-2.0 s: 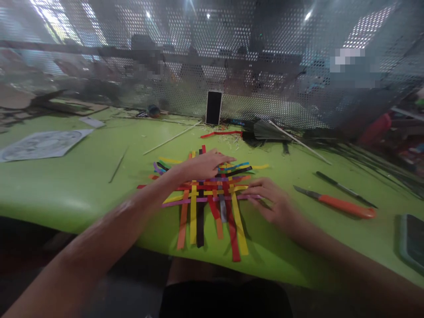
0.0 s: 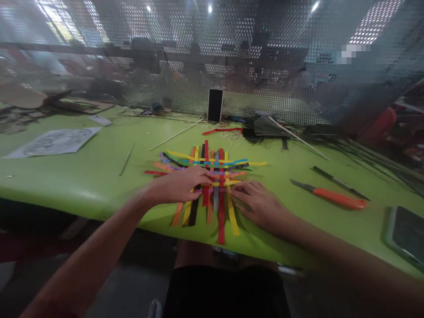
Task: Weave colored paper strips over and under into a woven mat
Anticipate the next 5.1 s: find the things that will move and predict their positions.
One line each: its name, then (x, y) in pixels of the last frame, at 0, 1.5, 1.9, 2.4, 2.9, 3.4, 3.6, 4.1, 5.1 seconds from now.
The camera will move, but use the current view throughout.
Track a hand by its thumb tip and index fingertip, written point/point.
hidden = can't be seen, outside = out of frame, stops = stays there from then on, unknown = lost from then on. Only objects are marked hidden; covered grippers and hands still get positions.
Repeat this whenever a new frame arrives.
left hand: (201, 192)/(216, 189) (202, 186)/(214, 188) (202, 186)/(214, 188) (202, 186)/(215, 188) (202, 186)/(214, 188) (204, 186)/(216, 185) (203, 177)/(213, 176) (162, 189)/(174, 187) (192, 187)/(199, 183)
right hand: (236, 202)/(226, 193) (224, 180)/(220, 174) (225, 181)/(223, 170) (224, 181)/(221, 168) (224, 182)/(219, 167) (222, 182)/(219, 167) (222, 175)/(219, 164) (266, 194)/(257, 191) (280, 211)/(276, 210)

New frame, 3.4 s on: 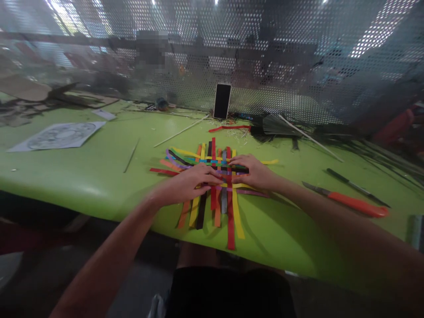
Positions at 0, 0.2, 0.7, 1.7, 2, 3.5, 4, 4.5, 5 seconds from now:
woven mat of colored paper strips: (215, 174) (216, 174) (214, 175) (220, 176) (221, 174) (225, 169) (218, 172) (217, 182) (217, 186)
long red paper strip: (229, 126) (229, 126) (229, 126) (229, 126) (229, 126) (229, 124) (235, 103) (264, 106) (279, 117)
left hand: (211, 186)/(224, 186) (211, 177)/(221, 176) (169, 188)/(181, 187) (199, 187)/(206, 182) (211, 180)/(208, 165) (211, 174)/(217, 167) (205, 175)/(203, 158) (205, 188)/(200, 177) (207, 224)/(214, 204)
right hand: (229, 182)/(227, 167) (230, 175)/(226, 164) (280, 199)/(271, 194) (294, 217)/(287, 215) (294, 218)/(287, 217) (228, 127)/(229, 121) (240, 114)/(242, 108) (279, 116)/(273, 113) unknown

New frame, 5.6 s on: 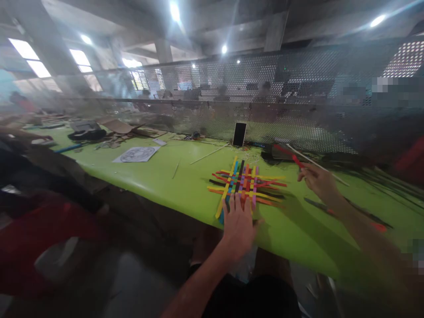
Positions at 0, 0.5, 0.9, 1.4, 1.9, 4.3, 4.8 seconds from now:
long red paper strip: (295, 159) (299, 159) (285, 172) (238, 225) (225, 254) (204, 267) (242, 284)
left hand: (259, 218)/(247, 198) (265, 214)/(249, 196) (260, 210)/(250, 196) (236, 214)/(245, 222) (205, 247)/(210, 270) (200, 259)/(207, 261) unknown
right hand: (300, 168)/(294, 165) (303, 167)/(297, 165) (289, 179)/(282, 173) (260, 234)/(249, 224) (259, 261)/(257, 263) unknown

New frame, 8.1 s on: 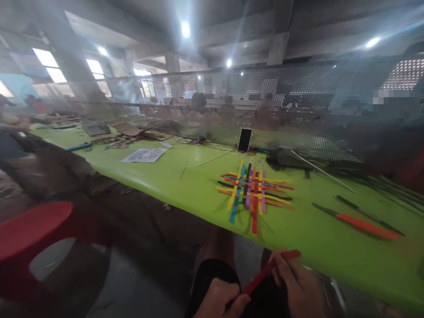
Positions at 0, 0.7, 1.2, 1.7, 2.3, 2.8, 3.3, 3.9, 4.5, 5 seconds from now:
long red paper strip: (258, 278) (268, 284) (267, 278) (273, 280) (293, 243) (287, 228) (283, 178) (283, 182) (281, 188) (279, 193)
left hand: (248, 295)/(226, 307) outside (251, 298)/outside (225, 282)/(213, 316) (227, 216)/(216, 233) (230, 201)/(223, 215) (263, 168)/(254, 179) (263, 177)/(265, 180) (269, 187)/(270, 189) (272, 193)/(265, 199)
right hand: (272, 255)/(278, 284) (263, 265)/(269, 293) (270, 256)/(278, 287) (290, 265)/(300, 297) unknown

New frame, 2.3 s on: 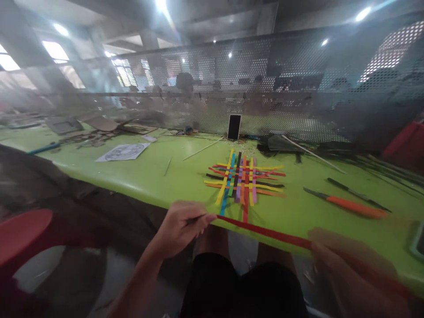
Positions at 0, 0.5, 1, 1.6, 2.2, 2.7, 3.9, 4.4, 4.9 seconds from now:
long red paper strip: (285, 238) (279, 220) (274, 166) (275, 169) (273, 176) (270, 182) (265, 185) (271, 177) (268, 181)
left hand: (213, 214)/(202, 234) (215, 198)/(209, 212) (252, 157)/(243, 169) (254, 166)/(255, 169) (260, 177)/(261, 178) (263, 182)/(257, 189) (257, 175)/(248, 183) (256, 175)/(258, 171) (253, 182)/(244, 182)

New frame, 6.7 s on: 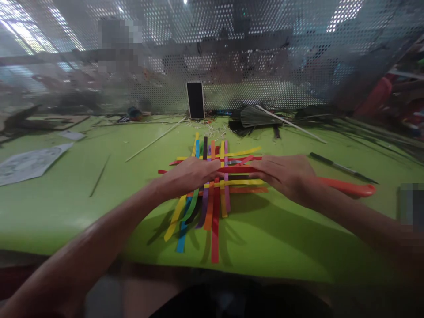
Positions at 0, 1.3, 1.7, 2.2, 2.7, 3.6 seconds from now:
long red paper strip: (250, 170) (256, 163) (265, 167) (257, 176) (256, 173) (258, 170)
left hand: (221, 172)/(210, 177) (230, 163)/(225, 155) (237, 171)/(233, 174) (235, 181)/(228, 181) unknown
right hand: (255, 172)/(245, 166) (257, 164)/(254, 161) (255, 169)/(253, 170) (258, 175)/(251, 175) (256, 175)/(247, 170) (256, 173)/(243, 168)

